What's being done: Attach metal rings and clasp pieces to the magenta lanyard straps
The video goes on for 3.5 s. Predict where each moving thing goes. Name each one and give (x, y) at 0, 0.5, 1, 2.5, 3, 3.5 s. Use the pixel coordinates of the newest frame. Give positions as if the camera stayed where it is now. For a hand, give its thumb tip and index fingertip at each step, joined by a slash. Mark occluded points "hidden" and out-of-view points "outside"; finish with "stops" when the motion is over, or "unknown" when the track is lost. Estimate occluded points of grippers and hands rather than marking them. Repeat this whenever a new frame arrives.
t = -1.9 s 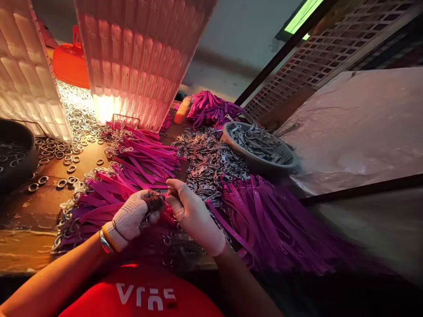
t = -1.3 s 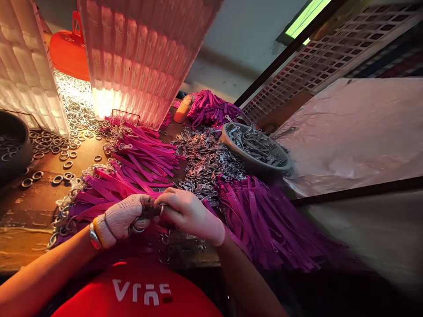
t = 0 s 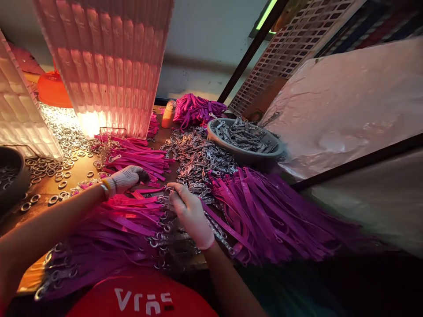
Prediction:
metal clasp piece with ring: (168, 191) (151, 195) (142, 200) (149, 199) hidden hidden
magenta lanyard strap: (132, 166) (121, 183) (114, 188) (135, 197) (128, 196) hidden
magenta strap with metal clasp: (221, 222) (221, 222) (221, 222) (221, 222) (207, 204) (246, 219)
left hand: (146, 180)/(148, 185) (146, 204)/(141, 211) (136, 212)/(136, 216) (120, 196)/(122, 198) unknown
right hand: (172, 192)/(166, 186) (154, 199)/(151, 194) (148, 203)/(145, 200) (145, 205)/(152, 201) (209, 205)/(208, 204) (243, 182)/(241, 175)

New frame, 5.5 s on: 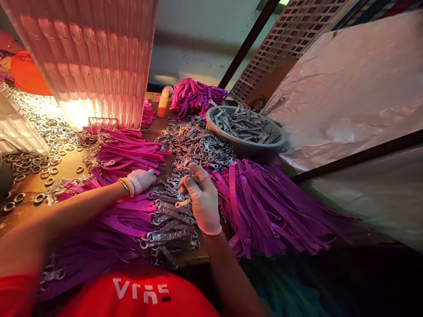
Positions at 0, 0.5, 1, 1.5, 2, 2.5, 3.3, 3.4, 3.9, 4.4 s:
handful of metal rings: hidden hidden hidden hidden hidden hidden hidden hidden (130, 211) (112, 221)
metal clasp piece with ring: (184, 197) (144, 184) (138, 190) (135, 189) (139, 187) (145, 192) (161, 206) (171, 203) (171, 203) hidden
magenta lanyard strap: (149, 183) (102, 178) (99, 180) (103, 180) (106, 182) (107, 180) (122, 188) (110, 186) stops
left hand: (153, 181)/(153, 179) (131, 196)/(135, 195) (127, 196)/(129, 199) (127, 202)/(125, 205) (131, 198)/(129, 203) (130, 199)/(133, 203) (85, 180)/(93, 178) (89, 187)/(100, 174) (144, 192)/(148, 195) (127, 206)/(132, 208)
right hand: (186, 178)/(187, 165) (153, 190)/(144, 186) (138, 193)/(133, 189) (133, 189)/(133, 186) (138, 187)/(139, 182) (138, 200)/(139, 186) (158, 211)/(164, 203) (196, 203)/(195, 201) (203, 196)/(205, 188) (197, 200)/(202, 190)

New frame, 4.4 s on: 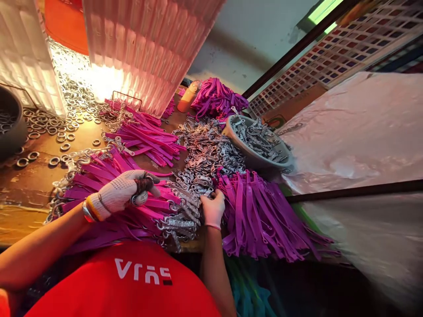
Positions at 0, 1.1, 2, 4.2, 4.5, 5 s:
handful of metal rings: (139, 196) hidden hidden (118, 175) (157, 183) (145, 193)
metal clasp piece with ring: (208, 195) (166, 199) (185, 175) hidden hidden hidden
magenta lanyard strap: hidden (155, 143) hidden (153, 174) hidden hidden
metal clasp piece with ring: hidden hidden hidden (201, 189) (196, 185) (151, 186)
left hand: (158, 185)/(158, 188) (164, 193)/(159, 200) unknown
right hand: (203, 195)/(209, 187) (162, 200)/(172, 209) (191, 177)/(184, 174) (201, 194)/(197, 191) (199, 188)/(194, 186) (156, 190)/(148, 179)

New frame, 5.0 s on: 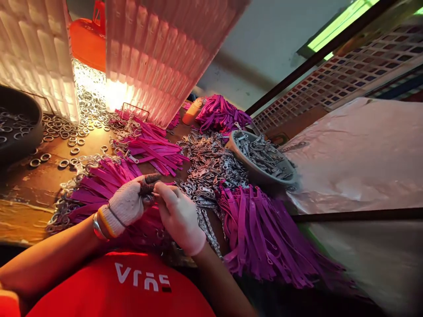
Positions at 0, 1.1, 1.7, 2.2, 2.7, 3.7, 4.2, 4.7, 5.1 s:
handful of metal rings: (148, 200) hidden hidden hidden hidden hidden (118, 174) (158, 191) (149, 187)
metal clasp piece with ring: (155, 193) (156, 184) (181, 184) (180, 179) (162, 183) (154, 190) (181, 201) hidden hidden
magenta lanyard strap: hidden hidden (170, 143) (168, 145) (154, 157) (144, 166) (151, 178) hidden hidden
metal clasp piece with ring: hidden hidden hidden hidden hidden hidden (210, 205) (204, 195) (157, 185)
left hand: (154, 186)/(160, 178) (147, 190)/(149, 189) (179, 171)/(176, 171) (179, 169)/(178, 168) (164, 183)/(158, 189) (148, 190)/(147, 196) (127, 166)/(136, 155) (148, 167)/(156, 171) (148, 178)/(150, 170)
right hand: (160, 197)/(152, 186) (157, 189)/(158, 190) (183, 187)/(178, 189) (187, 182)/(182, 173) (168, 186)/(164, 180) (155, 195)/(158, 193) (210, 208)/(210, 207) (206, 198)/(203, 192) (155, 190)/(156, 177)

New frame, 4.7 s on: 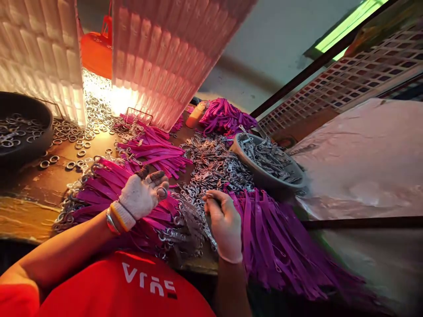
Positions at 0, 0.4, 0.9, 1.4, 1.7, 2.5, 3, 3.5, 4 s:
handful of metal rings: (161, 192) (152, 188) hidden hidden hidden hidden hidden hidden hidden
metal clasp piece with ring: (206, 198) (159, 186) (146, 186) (160, 186) (166, 197) (170, 191) (178, 178) (168, 181) (163, 181)
magenta lanyard strap: hidden hidden hidden hidden hidden (157, 142) (173, 146) (158, 159) (165, 158)
left hand: (151, 169)/(159, 172) (151, 179)/(153, 171) (156, 190)/(157, 177) (158, 195)/(157, 178) (169, 193)/(171, 187) (188, 142)/(184, 141) (177, 148)/(168, 154) (164, 187)/(159, 193) (158, 187)/(156, 192)
right hand: (208, 200)/(206, 195) (157, 191)/(159, 179) (157, 198)/(146, 188) (165, 193)/(158, 179) (165, 200)/(168, 211) (172, 194)/(169, 189) (180, 181)/(174, 172) (173, 185)/(168, 179) (169, 185)/(166, 179)

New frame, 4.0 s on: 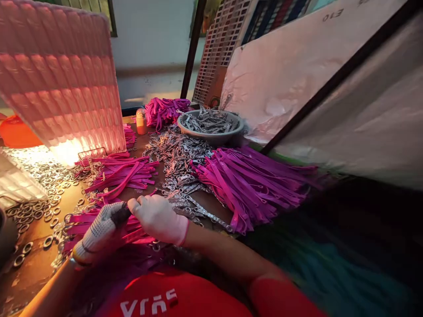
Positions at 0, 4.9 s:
right hand: (136, 208)/(133, 204) (34, 188)/(32, 188)

